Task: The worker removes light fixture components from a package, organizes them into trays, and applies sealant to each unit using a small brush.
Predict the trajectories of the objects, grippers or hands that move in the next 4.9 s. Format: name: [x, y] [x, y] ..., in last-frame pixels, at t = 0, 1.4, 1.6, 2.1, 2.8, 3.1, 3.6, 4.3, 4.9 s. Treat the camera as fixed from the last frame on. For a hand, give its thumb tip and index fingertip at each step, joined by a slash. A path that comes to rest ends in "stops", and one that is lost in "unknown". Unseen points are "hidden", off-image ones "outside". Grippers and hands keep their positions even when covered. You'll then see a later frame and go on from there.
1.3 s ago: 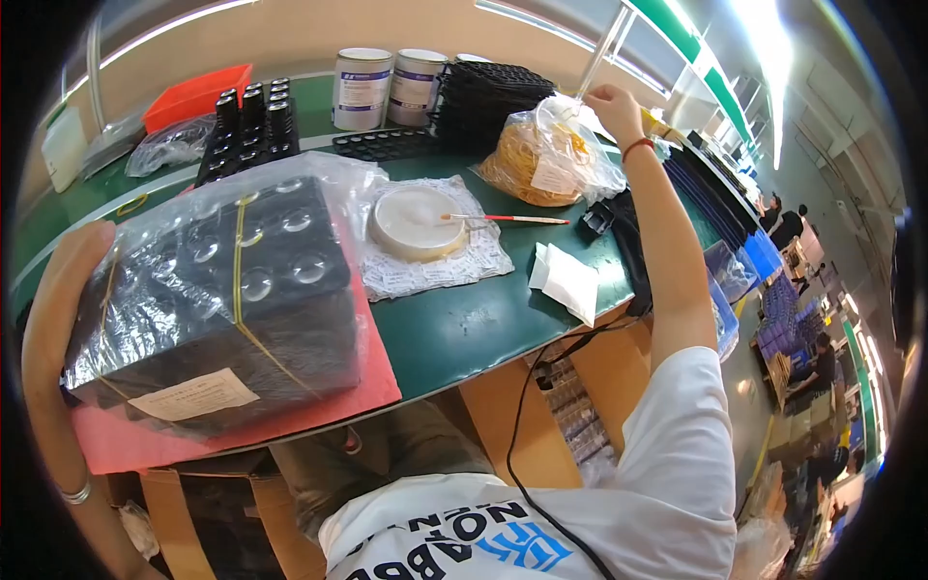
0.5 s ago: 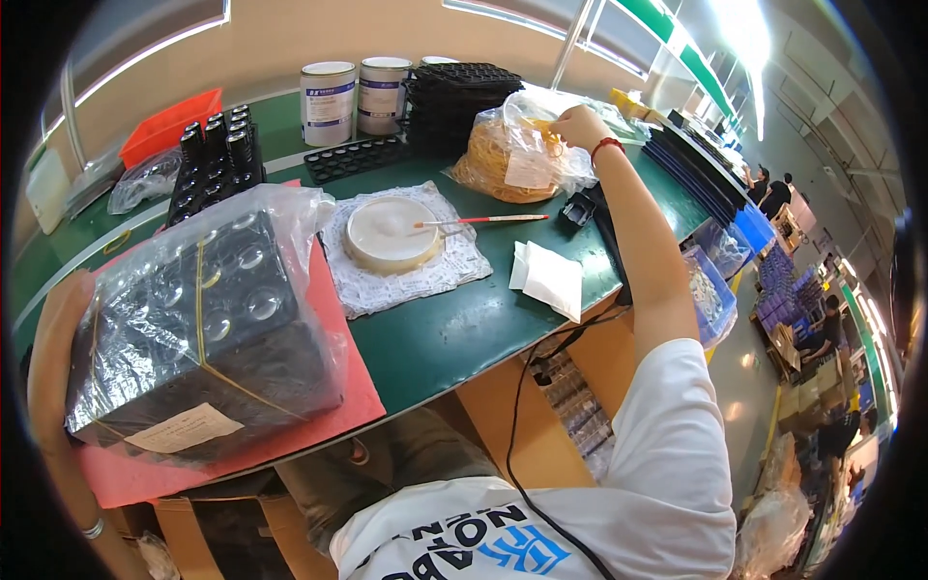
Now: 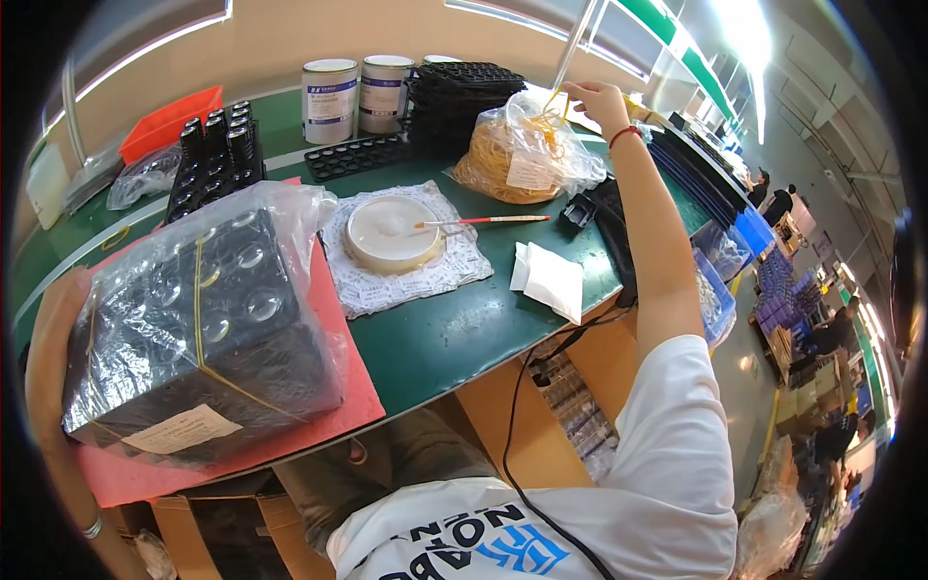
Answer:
plastic-wrapped stack of black lens trays: [199, 326] [199, 326] [199, 326] [199, 326] [201, 334] [208, 324] [221, 320] [223, 322] [216, 350]
yellow rubber band: [555, 101] [324, 497] [377, 521] [208, 380] [196, 345] [208, 342] [218, 330] [225, 326] [262, 425]
left hand: [79, 339]/[80, 282] outside outside [68, 439]/[82, 483] [68, 392]/[83, 435] [113, 416]/[135, 457] [125, 411]/[151, 448] [127, 409]/[154, 428] unknown
right hand: [566, 85]/[567, 90] [352, 539]/[338, 457] [484, 553]/[492, 492] [379, 277]/[420, 278] [337, 227]/[344, 261] [339, 225]/[345, 264] [388, 294]/[381, 316] [364, 313]/[383, 358] [338, 302]/[346, 346]

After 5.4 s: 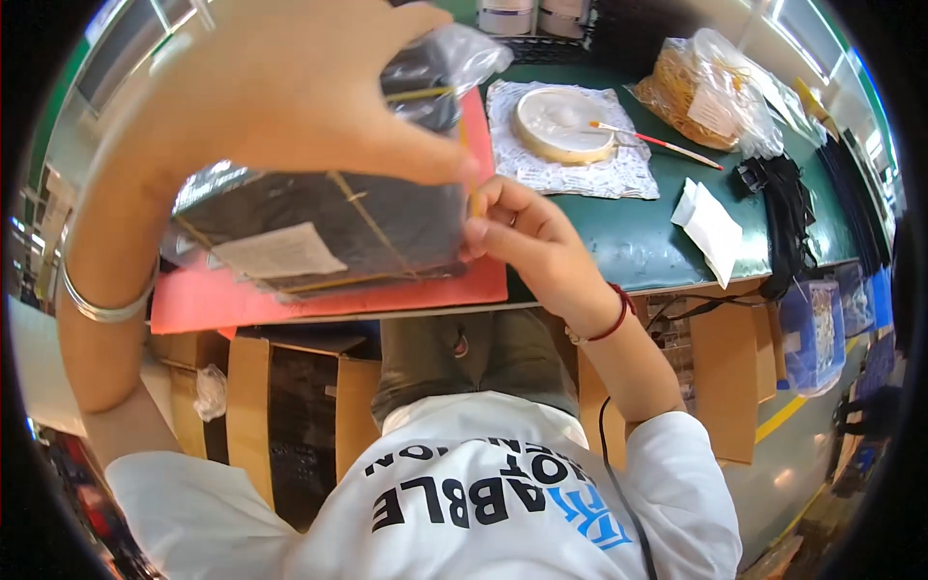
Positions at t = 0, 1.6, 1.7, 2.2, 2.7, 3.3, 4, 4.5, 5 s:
plastic-wrapped stack of black lens trays: [341, 196] [284, 170] [266, 191] [304, 172] [385, 156] [344, 175] [302, 189] [304, 174] [312, 162]
yellow rubber band: [467, 159] [287, 313] [277, 315] [319, 259] [427, 145] [376, 118] [276, 144] [274, 121] [279, 105]
left hand: [420, 140]/[440, 11] [188, 283]/outside [188, 264]/[184, 20] [210, 289]/[195, 20] [346, 170]/[395, 18] [395, 195]/outside [300, 290]/[287, 306] [266, 303]/[251, 316] [227, 237]/[196, 214]
right hand: [473, 224]/[475, 220] [452, 279]/[443, 202] [434, 283]/[442, 151] [476, 206]/[448, 167] [484, 213]/[501, 199] outside [272, 217]/[231, 111] [333, 183]/[233, 93] [340, 162]/[250, 68]

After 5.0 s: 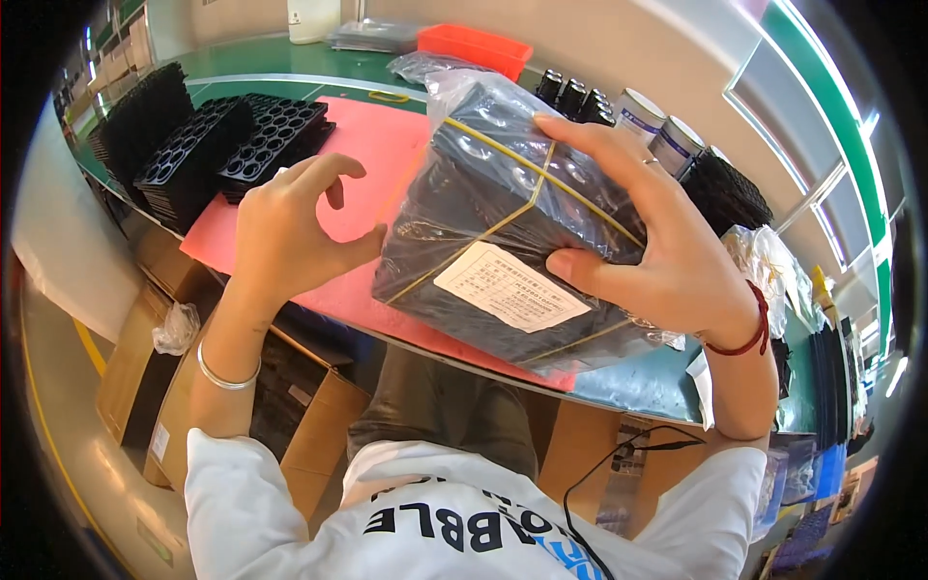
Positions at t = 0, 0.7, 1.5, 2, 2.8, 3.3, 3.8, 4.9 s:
plastic-wrapped stack of black lens trays: [522, 225] [492, 249] [545, 253] [479, 306] [313, 476] [258, 418] [251, 428] [246, 479]
yellow rubber band: [536, 168] [457, 167] [563, 224] [408, 363] [355, 505] [253, 401] hidden hidden
left hand: [368, 224]/[352, 181] [341, 135]/[334, 105] [520, 277]/[573, 147] [454, 415]/[585, 226] [294, 552]/[262, 418] [237, 454]/[207, 384] [244, 438]/[209, 408] [249, 464]/[250, 481]
right hand: [579, 255]/[559, 133] [483, 241]/[492, 132] [482, 420]/[451, 403] [456, 372]/[430, 358] [371, 512]/[339, 487] [417, 456]/[405, 435] [439, 435]/[433, 425] [440, 419]/[435, 399]

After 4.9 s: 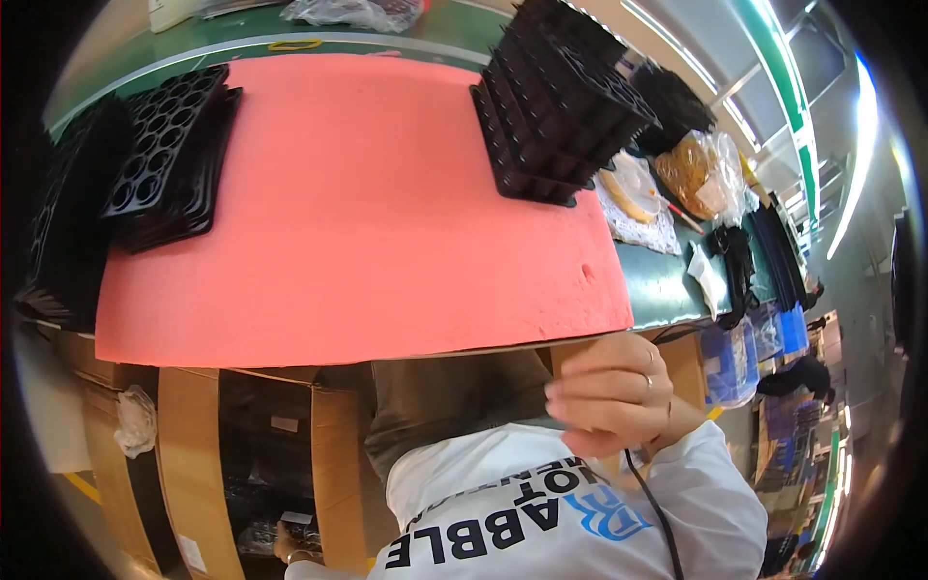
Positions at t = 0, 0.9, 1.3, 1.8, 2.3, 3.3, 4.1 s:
plastic-wrapped stack of black lens trays: [283, 534] [311, 497] [320, 494] [312, 499] hidden hidden hidden
flat black tray with round holes: hidden hidden hidden hidden hidden [176, 111] [350, 130]
left hand: [278, 518]/[288, 534] [307, 490]/[318, 494] [311, 482]/[321, 490] [338, 497]/[342, 498] [291, 465]/[287, 476] [169, 172]/[147, 182] [214, 50]/[184, 55]
right hand: [561, 419]/[559, 404] [468, 335]/[441, 281] [460, 337]/[442, 278] [473, 328]/[441, 279] [446, 356]/[421, 302] [607, 352]/[613, 335] [611, 353]/[615, 341]

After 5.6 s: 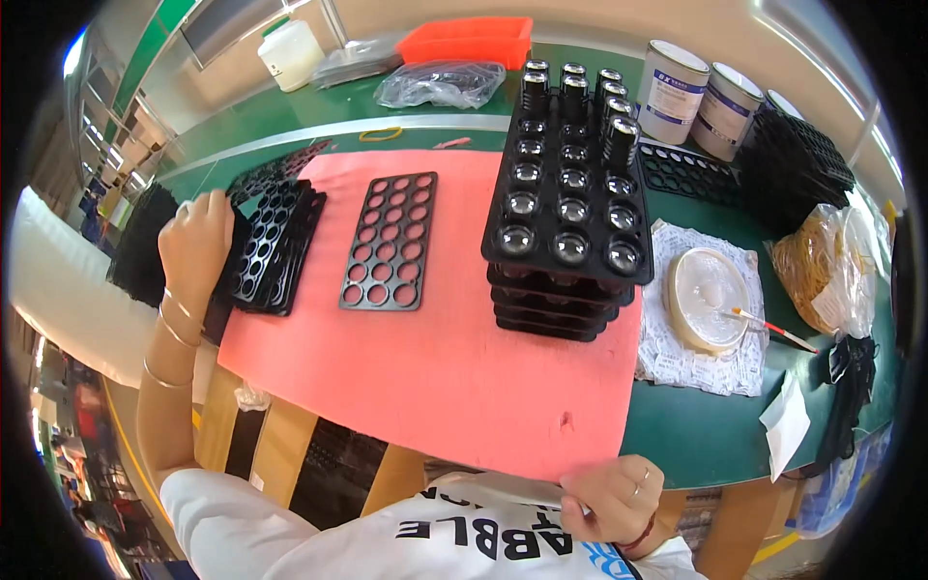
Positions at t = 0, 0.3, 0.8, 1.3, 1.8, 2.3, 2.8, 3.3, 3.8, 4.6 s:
flat black tray with round holes: [273, 173] [272, 218] [281, 218] [276, 239] stops
black cylindrical lens unit: [534, 91] [534, 91] [534, 91] [534, 91] [533, 82] [563, 430] [547, 384] [546, 393] [534, 393] [534, 379]
small red-handled brush: [774, 329] [774, 329] [774, 329] [774, 329] [774, 329] [768, 319] [826, 314] [806, 263] [801, 341] [778, 360]
left hand: [224, 202]/[216, 203] [221, 281]/[219, 272] [301, 303]/[293, 286] [473, 172]/[453, 143] [538, 96]/[507, 78] [536, 406]/[574, 399] [526, 401]/[555, 370] [524, 407]/[552, 377] [520, 405]/[546, 377] [519, 396]/[546, 363]
right hand: [572, 491]/[574, 484] [569, 488]/[571, 482] [582, 480]/[581, 478] [590, 499]/[585, 494] [623, 508]/[620, 499] [800, 341]/[799, 327] [814, 326]/[816, 302] [847, 329]/[829, 299] [818, 383]/[820, 369] [796, 389]/[794, 368]

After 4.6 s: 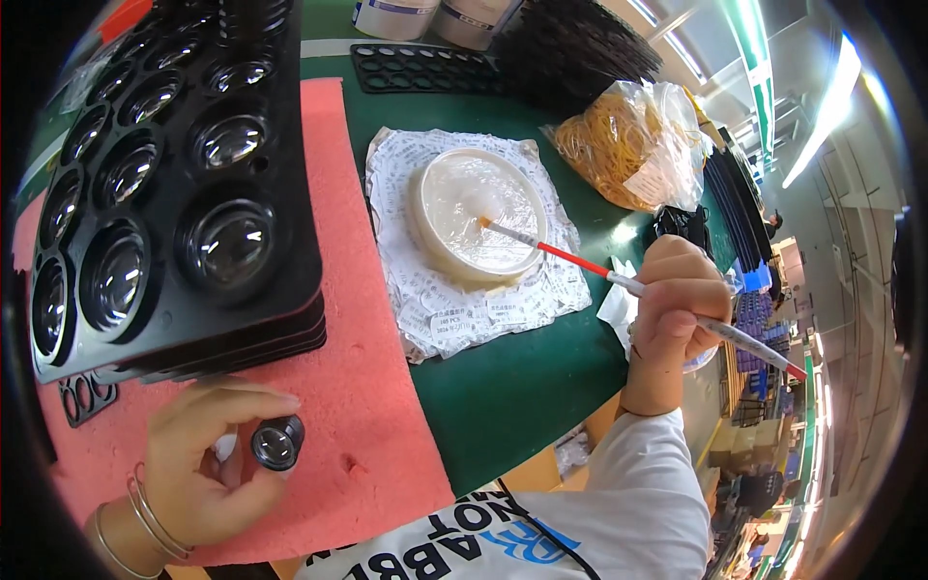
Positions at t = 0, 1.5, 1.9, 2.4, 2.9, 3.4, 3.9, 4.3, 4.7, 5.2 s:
black cylindrical lens unit: [277, 442] [271, 413] [289, 404] [290, 408] [293, 409] [304, 419] [313, 510] hidden [81, 186] [83, 194]
small red-handled brush: [638, 287] [647, 217] [566, 370] [527, 379] [521, 369] [533, 368] [588, 378] [591, 375] [590, 359] [578, 323]
left hand: [279, 463]/[281, 411] [282, 462]/[262, 387] [294, 471]/[269, 397] [298, 475]/[273, 410] [288, 465]/[289, 401] [288, 466]/[301, 400] [309, 546]/[316, 494] unknown
right hand: [681, 322]/[662, 288] [732, 210]/[720, 207] [674, 395]/[675, 353] [636, 404]/[641, 371] [625, 379]/[626, 356] [638, 373]/[636, 351] [694, 321]/[675, 305] [677, 296]/[656, 290] [668, 288]/[649, 284] [653, 248]/[634, 256]

